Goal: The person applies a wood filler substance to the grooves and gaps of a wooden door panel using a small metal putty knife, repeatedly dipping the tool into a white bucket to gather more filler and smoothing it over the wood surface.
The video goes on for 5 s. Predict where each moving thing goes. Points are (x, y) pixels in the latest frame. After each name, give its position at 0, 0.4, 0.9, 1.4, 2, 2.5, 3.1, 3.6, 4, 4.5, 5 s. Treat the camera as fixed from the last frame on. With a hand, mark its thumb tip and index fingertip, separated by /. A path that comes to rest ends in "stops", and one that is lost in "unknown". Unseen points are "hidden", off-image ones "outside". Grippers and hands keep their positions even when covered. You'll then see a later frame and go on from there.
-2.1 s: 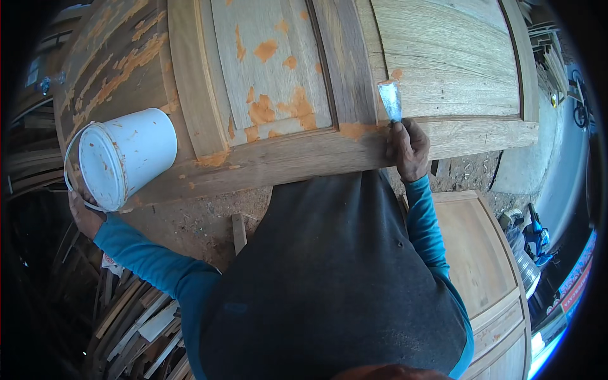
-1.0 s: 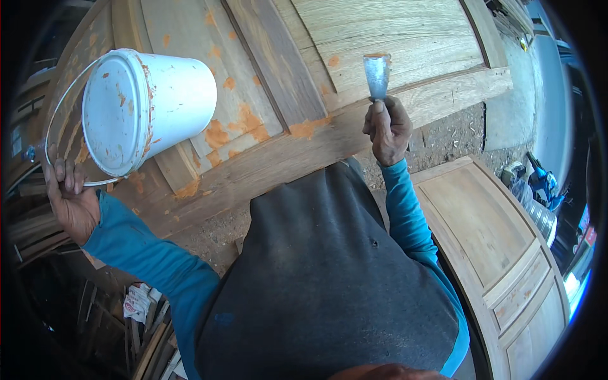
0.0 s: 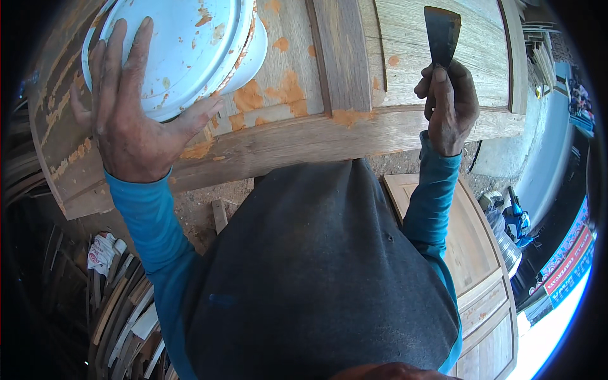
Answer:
white bucket lid: (171, 49) (174, 46) (124, 39) (81, 103) (105, 109) (116, 53) (153, 27) (139, 42) (169, 49) (167, 58) (176, 58)
metal putty knife: (442, 43) (417, 39) (440, 44) (198, 23) (238, 73) (201, 65) outside (388, 13) (400, 41) (381, 41) (389, 45)
left hand: (198, 92)/(154, 23) (203, 87)/outside (117, 118)/(98, 34) (68, 200)/(56, 115) (70, 206)/(59, 120) (121, 170)/(99, 111) (95, 144)/(98, 91) (131, 139)/(121, 21) (89, 85)/(122, 33) (87, 93)/(112, 41) (95, 86)/(116, 34)
right hand: (440, 67)/(432, 63) (423, 64)/(416, 61) (440, 68)/(431, 67) (262, 2)/outside (241, 64)/(230, 54) (211, 60)/(220, 49) outside/(292, 2) (419, 32)/(407, 40) (420, 55)/(404, 39) (409, 46)/(389, 39) (414, 53)/(397, 46)

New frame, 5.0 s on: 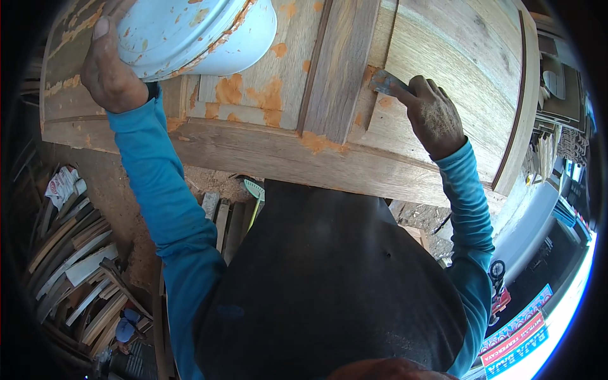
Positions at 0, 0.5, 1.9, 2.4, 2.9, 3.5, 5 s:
white bucket lid: (173, 28) (172, 35) (170, 37) (168, 32) (170, 32) (173, 23) outside
metal putty knife: (389, 85) (384, 87) (378, 97) (386, 96) (382, 77) (388, 89) (363, 61)
left hand: (95, 31)/outside (96, 33)/outside (102, 30)/outside (99, 35)/outside (94, 33)/outside (92, 22)/outside (344, 70)/(360, 50)
right hand: (412, 100)/(397, 88) (413, 105)/(395, 94) (407, 111)/(388, 100) (410, 113)/(394, 99) (409, 90)/(392, 78) (412, 109)/(397, 93) (390, 137)/(398, 125)

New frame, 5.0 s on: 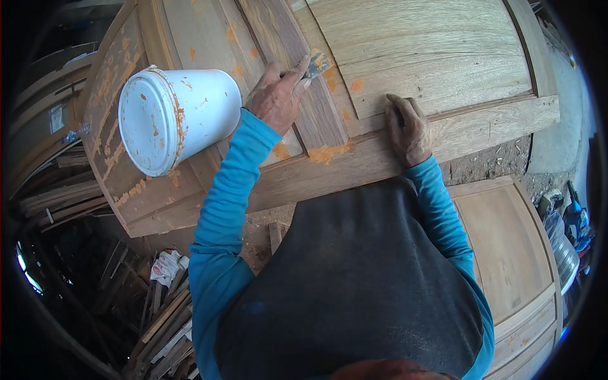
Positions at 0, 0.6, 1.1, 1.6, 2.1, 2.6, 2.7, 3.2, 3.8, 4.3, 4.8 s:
metal putty knife: (315, 66) (321, 70) (317, 72) (310, 73) (327, 82) (326, 84) (324, 86) (328, 84) (427, 134) (396, 171) (426, 177)
left hand: (306, 85)/(307, 60) (312, 87)/(318, 68) (307, 83)/(313, 67) (306, 81)/(309, 63) (316, 94)/(322, 75) (319, 96)/(323, 78) (317, 96)/(321, 79) (320, 90)/(319, 68) (382, 136)/(379, 118) (261, 155)/(262, 145) (262, 166)/(262, 158)
right hand: (391, 110)/(390, 95) (389, 110)/(390, 98) (389, 110)/(390, 98) (389, 110)/(390, 99) (389, 109)/(390, 97) (389, 108)/(390, 97) (389, 108)/(390, 97) (387, 110)/(389, 97) (414, 166)/(431, 139) (394, 191)/(399, 176) (421, 195)/(423, 187)

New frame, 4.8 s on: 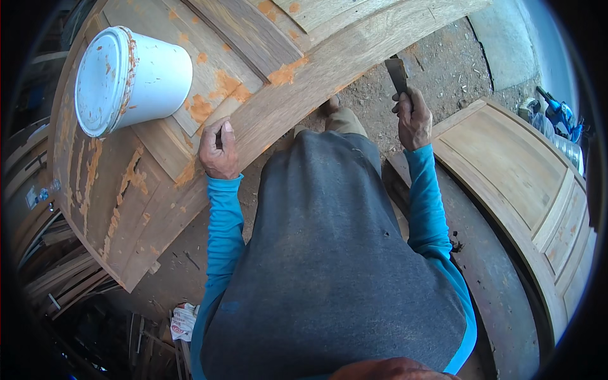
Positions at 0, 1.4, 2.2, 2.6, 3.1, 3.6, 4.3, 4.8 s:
metal putty knife: (398, 77) (320, 30) (310, 21) (303, 18) (326, 14) outside outside outside
left hand: (226, 125)/(224, 118) (230, 122)/(228, 116) (233, 121)/(229, 115) (233, 120)/(230, 116) (231, 119)/(227, 114) (228, 125)/(223, 122) (77, 196)/(86, 182) (79, 128)/(83, 121)
right hand: (403, 96)/(400, 90) (343, 44)/(332, 31) (323, 29)/(320, 22) (319, 31)/(315, 22) (352, 8)/(331, 7) outside outside (393, 14)/(386, 3)

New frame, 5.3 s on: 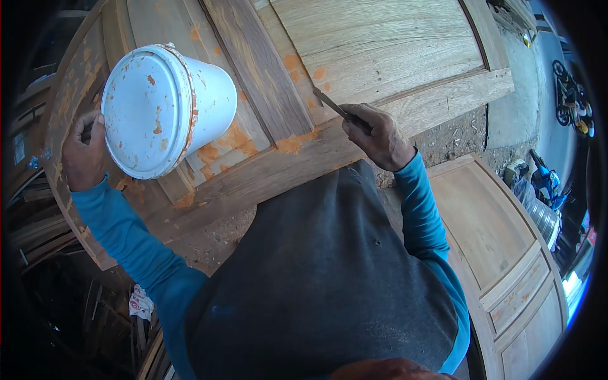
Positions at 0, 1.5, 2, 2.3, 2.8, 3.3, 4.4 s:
white bucket lid: (144, 112) (138, 160) (138, 189) (167, 204) (184, 214) (149, 212) (142, 106)
metal putty knife: (335, 107) (415, 52) (223, 15) (170, 119) (162, 111) (152, 101) (423, 48)
left hand: (98, 118)/(98, 113) (106, 177)/(104, 166) (110, 196)/(111, 178) (138, 212)/(137, 195) (157, 225)/(157, 212) (128, 220)/(128, 203) (93, 126)/(95, 111)
right hand: (349, 128)/(342, 111) (415, 71)/(413, 53) (268, 33)/(240, 16) (170, 114)/(170, 100) (201, 116)/(205, 109) (151, 87)/(175, 84) (436, 68)/(430, 51)

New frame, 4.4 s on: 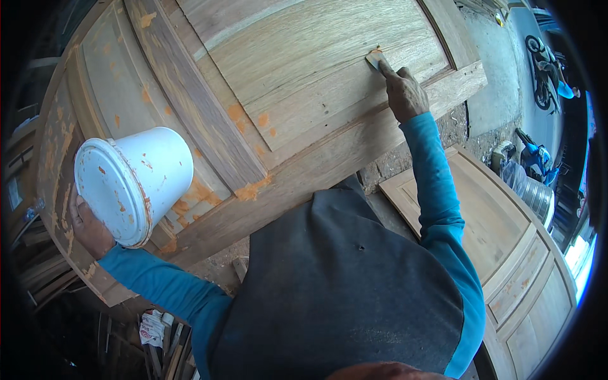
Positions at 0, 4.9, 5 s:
white bucket lid: (110, 192) (115, 177) (113, 178)
metal putty knife: (377, 62) (329, 85) (322, 78)
right hand: (393, 81)/(385, 64) (334, 104)/(332, 81) (329, 101)/(328, 82)

